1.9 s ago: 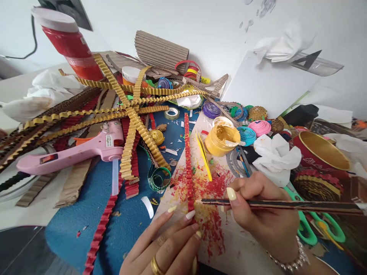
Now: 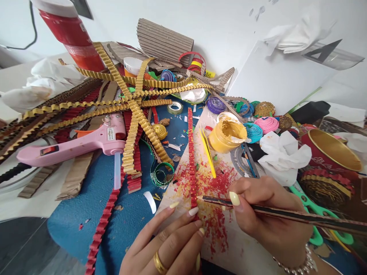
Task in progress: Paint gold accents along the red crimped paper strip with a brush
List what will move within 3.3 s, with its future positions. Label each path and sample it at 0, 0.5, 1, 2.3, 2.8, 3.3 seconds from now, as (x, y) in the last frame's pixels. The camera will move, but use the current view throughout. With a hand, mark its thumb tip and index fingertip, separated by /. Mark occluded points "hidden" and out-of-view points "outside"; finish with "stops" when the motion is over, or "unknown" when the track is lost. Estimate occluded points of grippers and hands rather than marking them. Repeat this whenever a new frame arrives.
long dark paintbrush: (284, 213) (278, 215) (274, 211) (275, 215) (274, 215) (273, 214)
left hand: (179, 241)/(201, 236) (188, 246)/(204, 237) (191, 245)/(204, 238) (192, 248)/(203, 239) (191, 247)/(204, 238) (189, 242)/(203, 237)
right hand: (230, 193)/(246, 216) (227, 197)/(245, 220) (225, 198)/(242, 219) (228, 197)/(241, 219) (226, 198)/(239, 218) (224, 196)/(238, 216)

